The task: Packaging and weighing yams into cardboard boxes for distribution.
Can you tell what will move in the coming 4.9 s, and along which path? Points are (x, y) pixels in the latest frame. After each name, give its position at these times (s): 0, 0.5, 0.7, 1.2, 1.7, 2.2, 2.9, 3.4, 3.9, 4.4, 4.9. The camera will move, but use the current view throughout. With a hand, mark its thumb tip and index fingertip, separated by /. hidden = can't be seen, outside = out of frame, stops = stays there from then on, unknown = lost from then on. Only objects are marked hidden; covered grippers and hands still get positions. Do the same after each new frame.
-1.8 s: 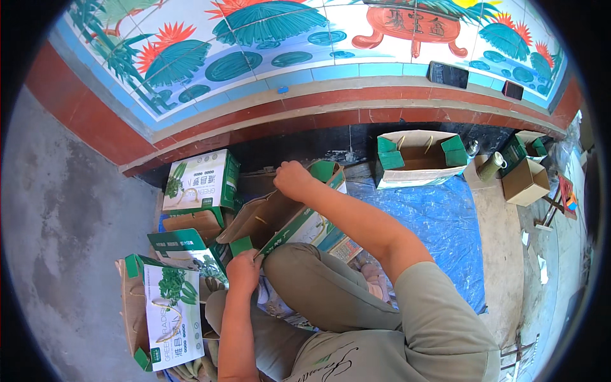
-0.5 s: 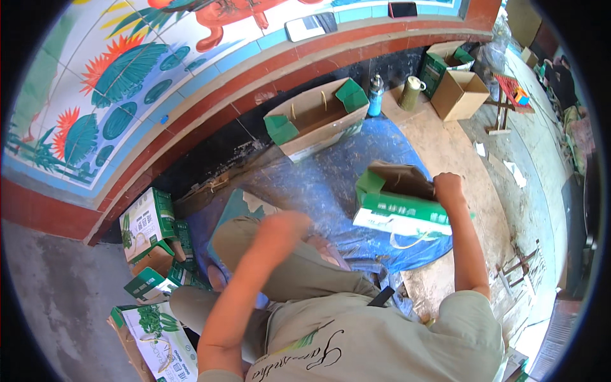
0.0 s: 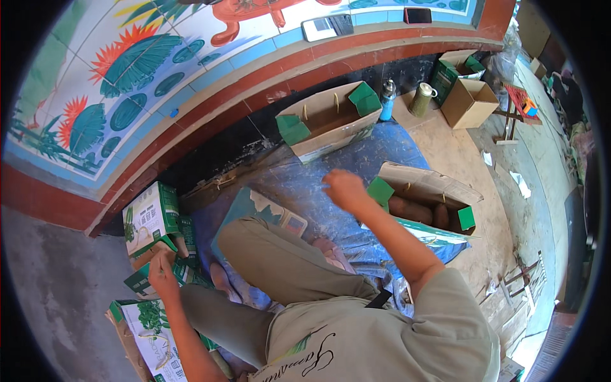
green and white cardboard box: (425, 212) (423, 205) (422, 207) (424, 204) (455, 212) (484, 231) (484, 231) (484, 231) hidden hidden hidden
green and white cardboard box: (329, 120) (329, 120) (329, 120) (329, 120) (329, 120) (329, 120) (329, 120) (328, 123) (335, 131) (273, 144) (219, 224)
left hand: (163, 257)/(166, 252) (162, 272)/(170, 270) (166, 270)/(174, 269) (173, 264)/(181, 266) (176, 263)/(183, 265) (171, 270)/(177, 269) (171, 277)/(175, 275) (172, 285)/(172, 285) (175, 285)/(174, 283) (174, 280)/(174, 280) (177, 279)/(176, 280)
right hand: (328, 191)/(329, 184) (351, 211)/(351, 209) (351, 211)/(351, 209) (357, 219)/(359, 215) (402, 226)/(403, 224) (417, 216)/(419, 213) (263, 147)/(265, 143) (346, 139)/(340, 125) (350, 140)/(352, 135) (304, 137)/(300, 128) (242, 218)/(240, 213)

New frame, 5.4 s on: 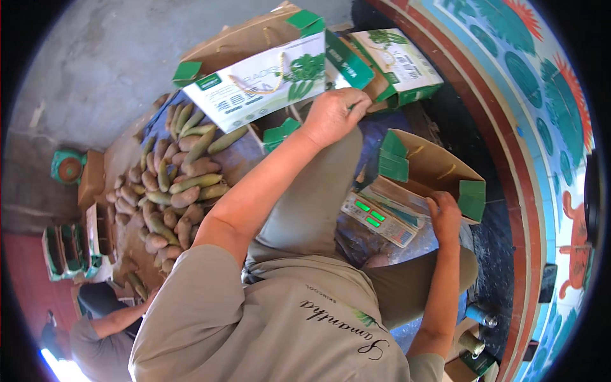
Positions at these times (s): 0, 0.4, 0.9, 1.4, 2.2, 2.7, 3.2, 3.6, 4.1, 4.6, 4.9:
short brown yam: hidden (240, 215) (240, 215) (239, 214) (240, 221) (241, 234) (260, 191) (314, 114) (430, 155) (422, 173) (414, 179)
left hand: (369, 105)/(367, 104) (263, 172)/(260, 173) (245, 243)/(245, 240) (249, 223)/(241, 215) (242, 227)/(235, 216) (241, 245)/(238, 237) (264, 204)/(253, 194) (310, 129)/(300, 115) (424, 161)/(413, 141) (420, 177)/(411, 159) (411, 184)/(405, 167)
right hand: (429, 201)/(435, 198) (472, 203)/(472, 202) (498, 226)/(494, 228) (496, 233)/(493, 236) (495, 241)/(493, 246) (491, 237)/(490, 241) (469, 212)/(474, 208) (429, 212)/(435, 198) (432, 211)/(435, 208) (429, 207)/(429, 203) (428, 207)/(429, 203)

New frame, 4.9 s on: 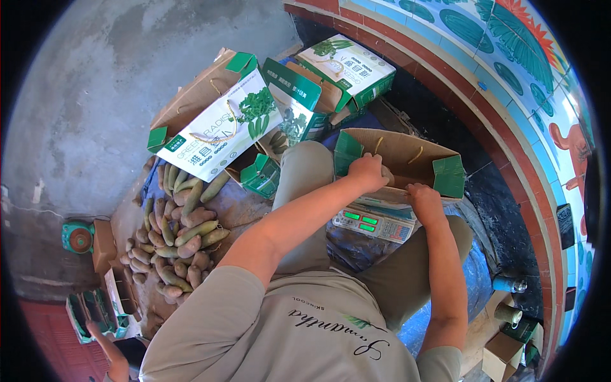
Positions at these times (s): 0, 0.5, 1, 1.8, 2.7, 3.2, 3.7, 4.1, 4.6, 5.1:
green and white cardboard box: (401, 169) (405, 168) (406, 168) (413, 166) (410, 168) stops
greenish yam: (236, 298) (236, 298) (236, 298) (253, 305) (250, 238) (217, 150) (392, 175) (394, 174) hidden hidden
left hand: (386, 181)/(377, 167) (384, 164)/(385, 155) (265, 210)/(264, 209) (261, 312)/(261, 298) (263, 236)/(251, 226) (265, 153)/(241, 127) (398, 186)/(403, 151) (394, 182)/(397, 160) (286, 159)/(285, 148) (259, 279)/(258, 274)
right hand: (411, 198)/(412, 194) (418, 196)/(417, 192) (419, 198)/(419, 193) (422, 199)/(426, 192) (421, 202)/(424, 194) stops

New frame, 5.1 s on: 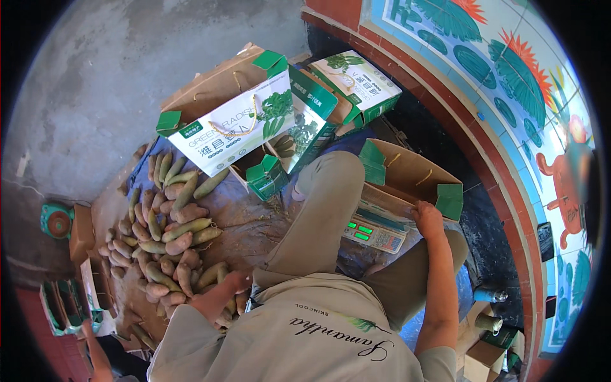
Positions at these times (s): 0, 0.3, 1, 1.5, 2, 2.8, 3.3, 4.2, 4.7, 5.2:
brown yam: hidden (242, 302) (249, 304) (249, 306) (240, 295) (278, 151) (392, 161) (397, 193) hidden hidden
left hand: (250, 282)/(249, 276) (253, 303)/(254, 292) (254, 305)/(253, 291) (253, 305)/(253, 295) (246, 289)/(247, 285) (266, 164)/(258, 151) (390, 156)/(387, 140) (247, 255)/(243, 253) (261, 297)/(262, 290) (269, 280)/(271, 271)

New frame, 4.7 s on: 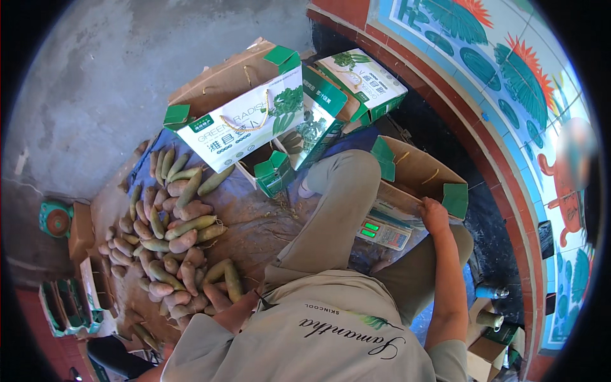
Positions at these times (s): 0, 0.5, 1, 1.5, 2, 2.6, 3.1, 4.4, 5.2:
tan tapered yam: hidden hidden hidden hidden (244, 284) (284, 151) (390, 153) (405, 188) (405, 188)
left hand: (267, 295)/(268, 288) (275, 278)/(278, 269) (272, 285)/(270, 279) (263, 295)/(260, 282) (260, 281)/(256, 267) (291, 162)/(276, 139) (399, 151)/(386, 129) (243, 291)/(242, 284) (254, 296)/(256, 291)

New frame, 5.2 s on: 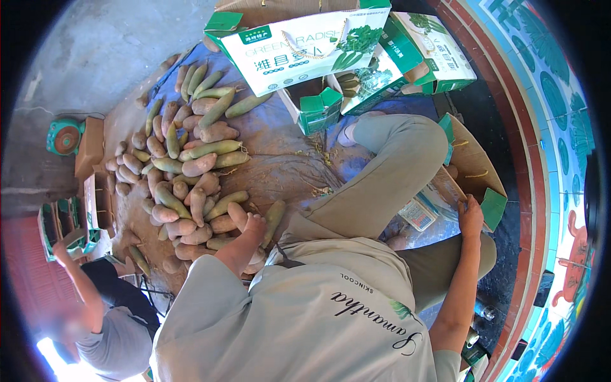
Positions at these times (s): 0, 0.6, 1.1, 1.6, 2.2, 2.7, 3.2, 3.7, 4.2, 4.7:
long reddish-brown yam: (240, 218) (250, 212) (288, 160) (393, 83) (451, 158) stops
left hand: (262, 235)/(264, 229) (260, 207)/(251, 193) (289, 159)/(276, 154) (381, 75)/(370, 66) (472, 137)/(467, 116) (325, 114)/(327, 110) (307, 169)/(305, 165) (294, 201)/(296, 195) (298, 209)/(301, 202) (288, 219)/(289, 214)
right hand: (463, 203)/(469, 197) (462, 205)/(467, 197) (458, 204)/(462, 201) (453, 200)/(458, 198) (452, 201)/(457, 199) (453, 200)/(458, 196) (452, 200)/(457, 193) (454, 202)/(458, 197) stops

